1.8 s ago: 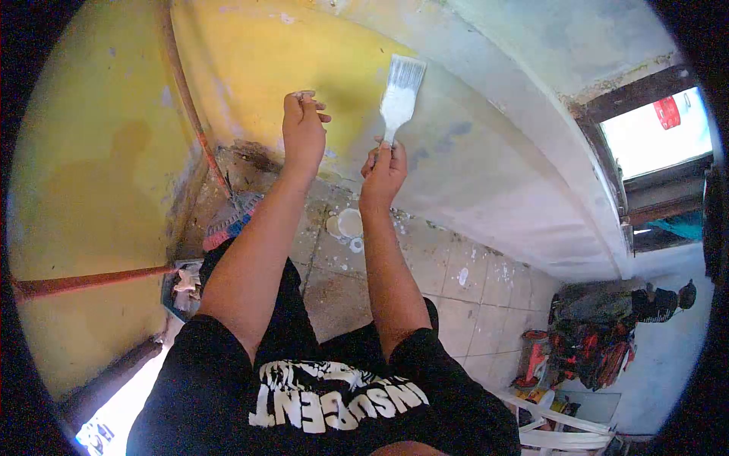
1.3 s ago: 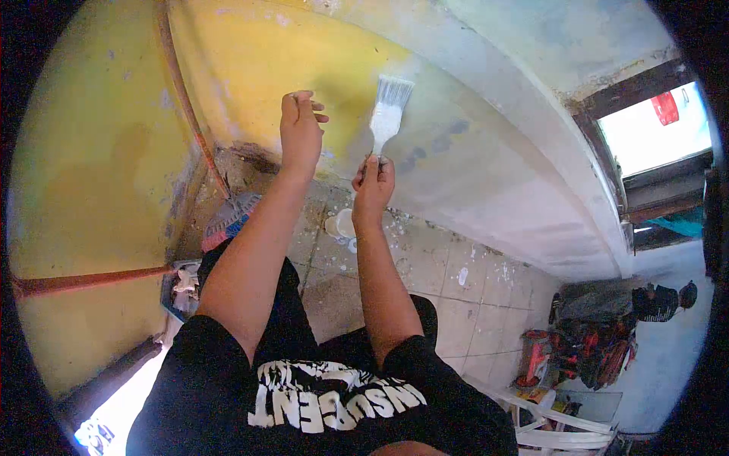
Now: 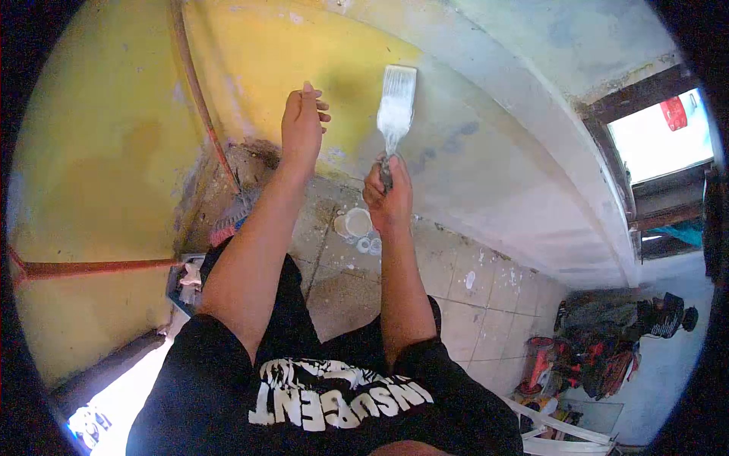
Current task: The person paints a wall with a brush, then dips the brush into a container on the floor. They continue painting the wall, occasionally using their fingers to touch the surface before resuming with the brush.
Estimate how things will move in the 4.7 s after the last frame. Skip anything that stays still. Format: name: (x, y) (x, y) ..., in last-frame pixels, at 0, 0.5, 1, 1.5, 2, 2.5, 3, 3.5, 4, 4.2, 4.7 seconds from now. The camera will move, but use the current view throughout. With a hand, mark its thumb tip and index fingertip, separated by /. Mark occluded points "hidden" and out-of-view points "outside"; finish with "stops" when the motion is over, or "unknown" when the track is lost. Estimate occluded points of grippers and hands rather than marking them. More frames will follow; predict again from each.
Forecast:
white paint-covered paintbrush: (394, 123) (385, 108) (393, 143) (355, 185) (388, 202) (406, 211) (373, 225) (363, 220) stops
left hand: (309, 83)/(321, 92) (317, 85)/(328, 96) (308, 84)/(322, 95) (322, 85)/(350, 92) (350, 91)/(381, 90) (369, 114)/(373, 106) (350, 108)/(357, 105) (351, 108)/(360, 109) (351, 108)/(356, 111) (349, 106)/(358, 107) (353, 110)/(362, 111)
right hand: (399, 156)/(376, 153) (375, 130)/(363, 137) (379, 166)/(367, 173) (349, 202)/(342, 215) (380, 227)/(381, 230) (418, 222)/(417, 226) (389, 222)/(394, 225) (361, 216)/(365, 215) (357, 215)/(363, 215) (368, 214)/(373, 215) (371, 219)/(374, 219)

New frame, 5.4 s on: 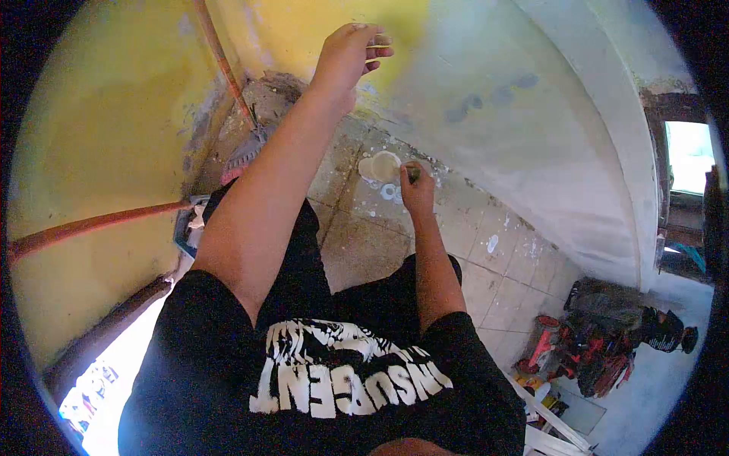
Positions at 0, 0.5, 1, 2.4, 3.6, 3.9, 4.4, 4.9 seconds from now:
white paint-covered paintbrush: (395, 171) (407, 177) (434, 169) (375, 126) (405, 92) (433, 41) (446, 26) (447, 30)
left hand: (375, 26)/(382, 28) (369, 23)/(377, 26) (341, 14)/(341, 16) (306, 16)/(308, 15) (318, 16)/(319, 15) (324, 17)/(324, 20) (326, 16)/(325, 18) (332, 16)/(332, 19)
right hand: (402, 164)/(406, 163) (435, 181)/(430, 182) (419, 204)/(419, 191) (356, 141)/(356, 138) (397, 120)/(394, 118) (418, 81)/(412, 75) (430, 58)/(420, 51) (428, 63)/(423, 60)

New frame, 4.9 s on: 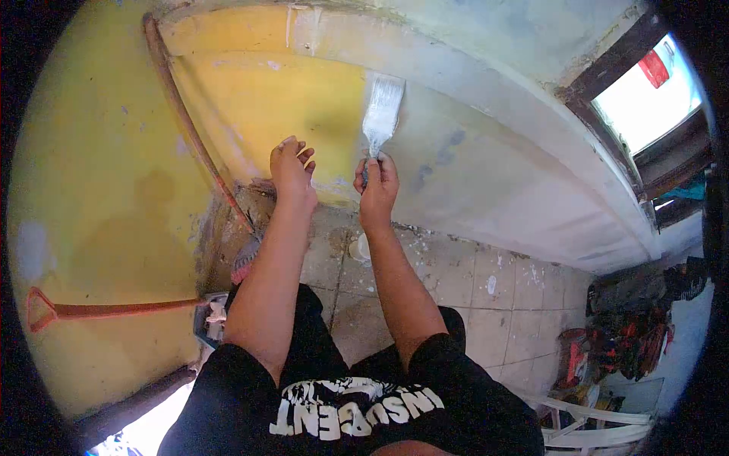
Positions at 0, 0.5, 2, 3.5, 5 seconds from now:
white paint-covered paintbrush: (378, 124) (348, 211) (366, 187) (408, 157) (343, 222)
right hand: (371, 156)/(367, 155) (349, 225)/(346, 230) (366, 206)/(360, 216) (410, 174)/(396, 179) (338, 224)/(337, 226)

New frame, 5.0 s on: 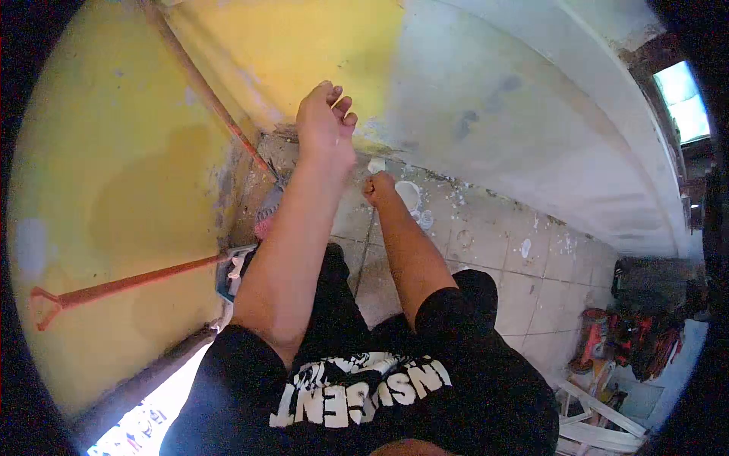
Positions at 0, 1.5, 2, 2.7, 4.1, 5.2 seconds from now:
white paint-covered paintbrush: (376, 170) (423, 92) (415, 79) (413, 61) (390, 152) (389, 159)
left hand: (326, 81)/(330, 84) (315, 80)/(311, 82) (322, 81)/(319, 83) (323, 76)/(326, 78) (298, 82)/(298, 81) (307, 80)/(302, 77)
right hand: (370, 172)/(369, 174) (418, 130)/(403, 131) (411, 119)/(402, 126) (404, 96)/(392, 96) (377, 164)/(374, 166) (382, 172)/(380, 178)

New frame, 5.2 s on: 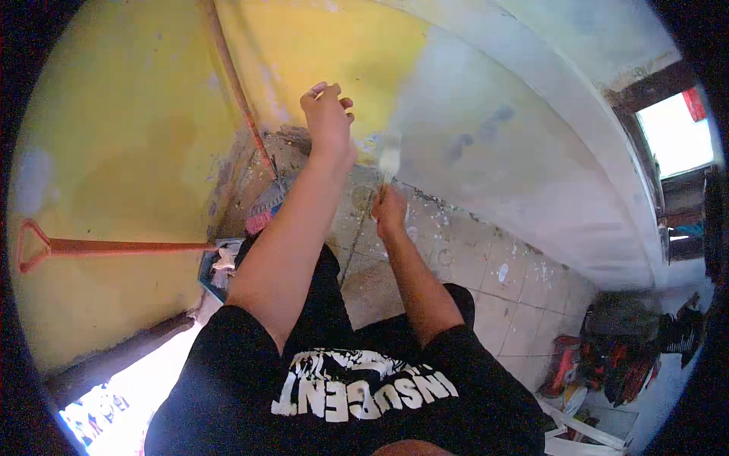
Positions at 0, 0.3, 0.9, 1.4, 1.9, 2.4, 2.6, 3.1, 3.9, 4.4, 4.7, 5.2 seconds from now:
white paint-covered paintbrush: (387, 171) (389, 158) (372, 189) (376, 182) (401, 146) (417, 205) (432, 213) (405, 211) (405, 208) (413, 210) (409, 213) (416, 217)
left hand: (336, 83)/(331, 81) (338, 85)/(331, 84) (343, 84)/(343, 82) (336, 82)/(335, 83) (330, 81)/(329, 81) (336, 86)/(330, 84) (340, 88)/(339, 85) (346, 91)/(348, 92) stops
right hand: (379, 182)/(377, 188) (378, 172)/(377, 176) (371, 189)/(366, 191) (375, 179)/(372, 180) (397, 161)/(389, 163) (417, 222)/(416, 222) (445, 223)/(447, 225) (412, 207)/(417, 205) (409, 203)/(411, 201) (422, 206)/(424, 206) (415, 206)/(417, 204) (435, 223)/(435, 222)

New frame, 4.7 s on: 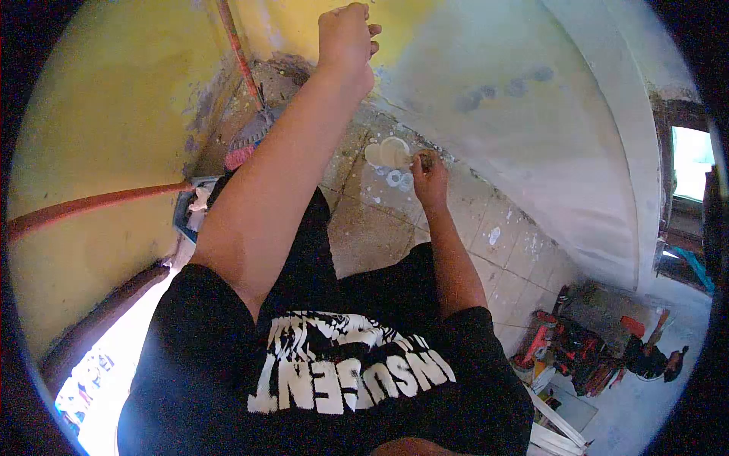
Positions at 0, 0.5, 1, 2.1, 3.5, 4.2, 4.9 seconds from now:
white paint-covered paintbrush: (410, 160) (417, 165) (399, 181) (444, 7) outside (423, 32) (384, 83)
left hand: (362, 4)/(359, 7) (359, 7)/(356, 10) (357, 5)/(360, 6) outside outside outside outside
right hand: (418, 154)/(421, 151) (438, 176)/(438, 175) (409, 201)/(404, 199) (424, 32)/(427, 33) (415, 22)/(420, 23) (407, 51)/(406, 54) (376, 98)/(370, 103)

